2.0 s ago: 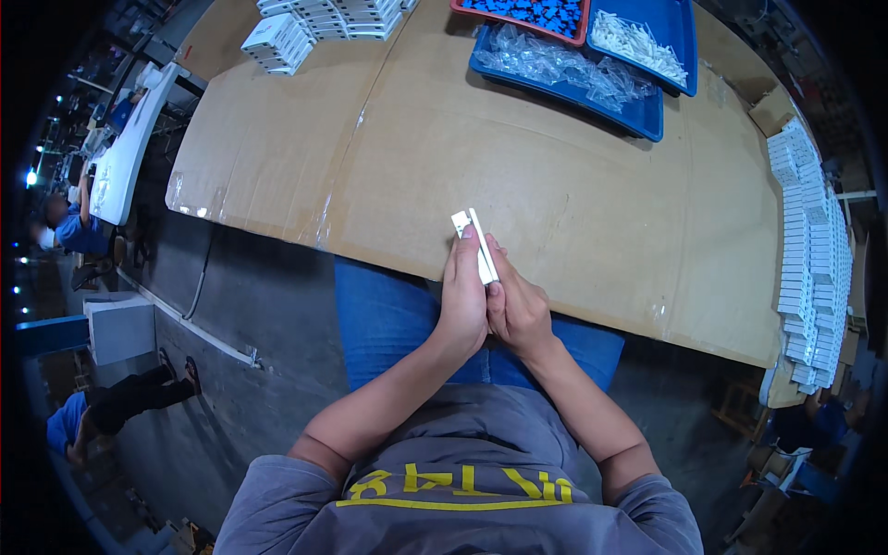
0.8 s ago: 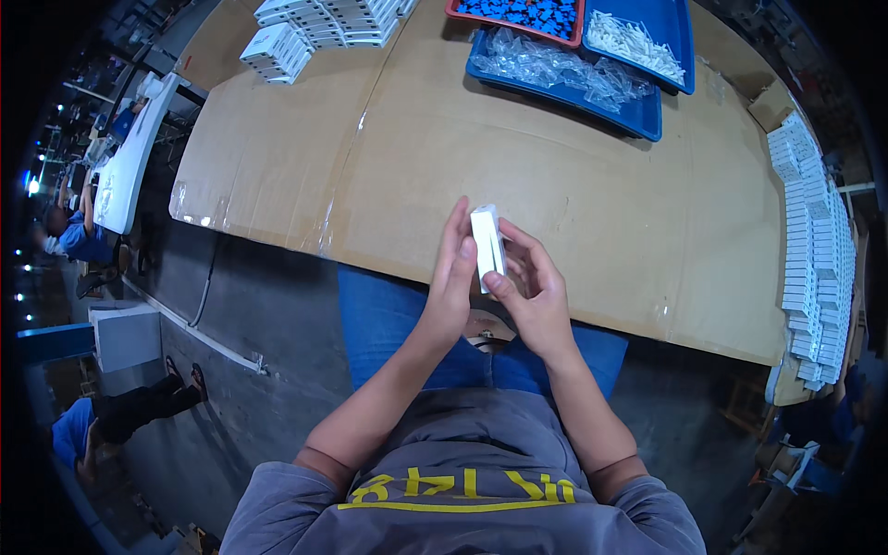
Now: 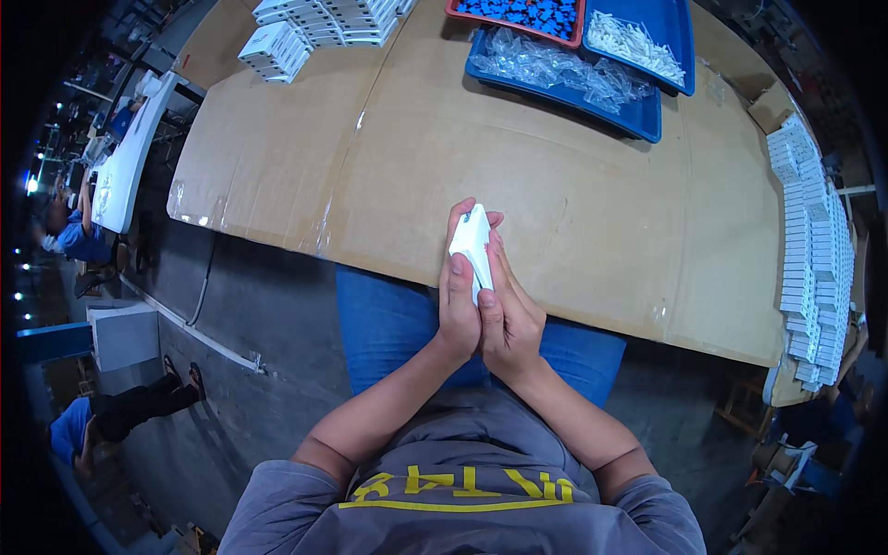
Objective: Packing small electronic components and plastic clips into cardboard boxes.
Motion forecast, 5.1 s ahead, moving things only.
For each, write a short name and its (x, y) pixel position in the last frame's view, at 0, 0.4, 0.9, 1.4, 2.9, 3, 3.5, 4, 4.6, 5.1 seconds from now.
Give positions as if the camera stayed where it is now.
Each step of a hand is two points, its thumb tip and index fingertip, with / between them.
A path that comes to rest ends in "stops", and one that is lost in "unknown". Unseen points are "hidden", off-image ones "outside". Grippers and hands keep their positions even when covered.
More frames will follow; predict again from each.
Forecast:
white plastic switch base: (468, 246) (463, 247) (485, 236) (488, 255) (507, 285) (503, 285) (502, 279) (506, 284) (522, 260) (474, 245)
white plastic switch cover plate: (480, 250) (477, 251) (494, 241) (503, 261) (521, 284) (516, 284) (516, 279) (519, 282) (539, 260) (493, 249)
left hand: (451, 254)/(471, 202) (447, 249)/(469, 203) (483, 237)/(488, 203) (478, 269)/(493, 221) (537, 327)/(506, 230) (534, 331)/(504, 235) (513, 317)/(493, 223) (484, 239)/(532, 250) (498, 248)/(536, 252) (470, 230)/(495, 229)
right hand: (484, 287)/(492, 244) (482, 288)/(490, 244) (488, 277)/(500, 235) (501, 298)/(511, 255) (512, 281)/(514, 245) (509, 285)/(508, 247) (521, 277)/(507, 249) (494, 323)/(512, 248) (507, 316)/(533, 237) (505, 291)/(504, 245)

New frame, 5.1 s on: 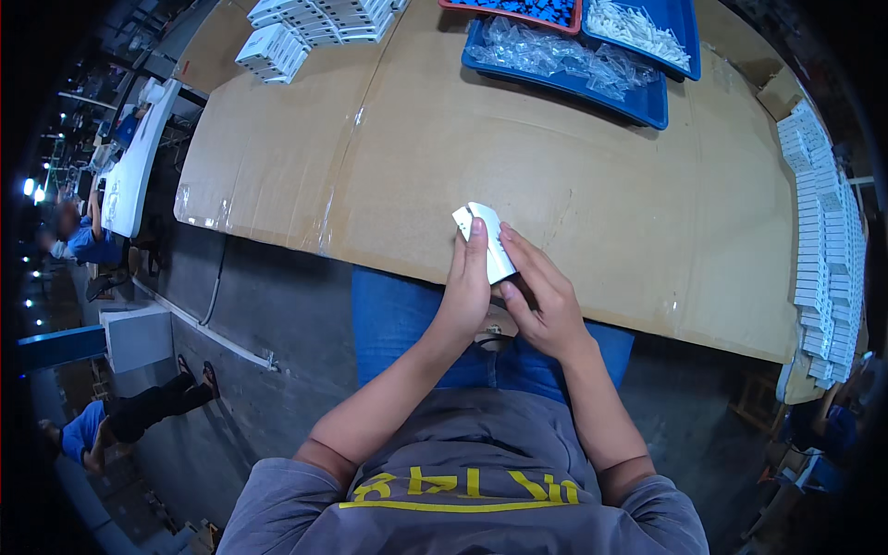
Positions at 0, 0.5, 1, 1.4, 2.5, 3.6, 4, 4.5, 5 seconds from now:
white plastic switch base: (473, 239) (483, 238) (483, 241) (479, 238) (478, 241) (488, 241) (481, 243) (495, 255) (479, 273)
white plastic switch cover plate: (493, 243) (500, 241) (499, 244) (496, 238) (492, 245) (498, 245) (496, 250) (511, 255) (493, 273)
left hand: (468, 223)/(496, 222) (492, 232)/(498, 223) (488, 238)/(502, 232) (486, 236)/(485, 208) (459, 247)/(489, 197) (477, 233)/(495, 209) (471, 245)/(493, 209) (504, 291)/(485, 207) (487, 304)/(477, 228)
right hand: (506, 286)/(503, 238) (509, 279)/(508, 242) (511, 280)/(511, 243) (512, 276)/(508, 238) (486, 288)/(504, 244) (490, 280)/(508, 242) (494, 287)/(507, 240) (514, 256)/(498, 239) (485, 277)/(485, 242)

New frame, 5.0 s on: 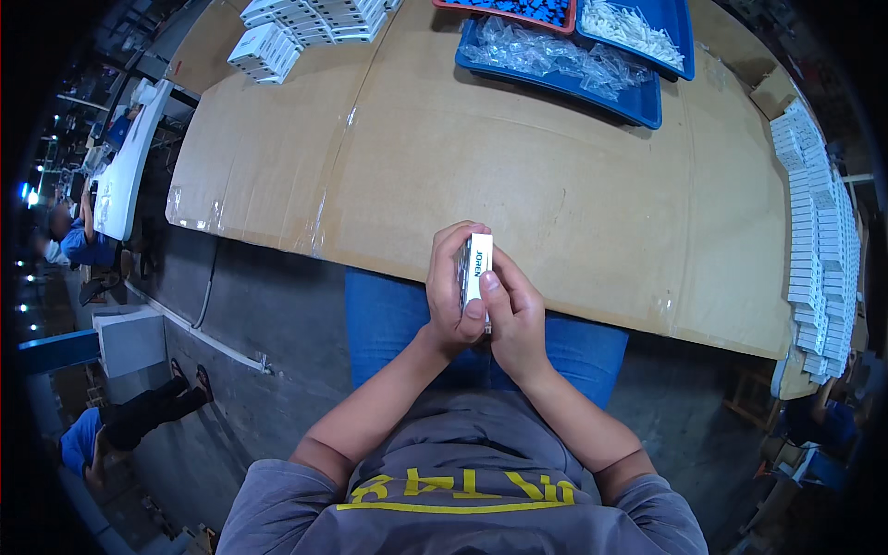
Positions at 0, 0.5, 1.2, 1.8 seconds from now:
white plastic switch base: (476, 273) (483, 261) (503, 293) (509, 280)
white plastic switch cover plate: (490, 273) (499, 261) (515, 291) (545, 251)
left hand: (484, 305)/(473, 228) (487, 302)/(467, 213) (486, 246)/(531, 260) (475, 236)/(530, 252)
right hand: (481, 278)/(481, 243) (497, 267)/(486, 240) (485, 335)/(506, 250) (564, 292)/(551, 206)

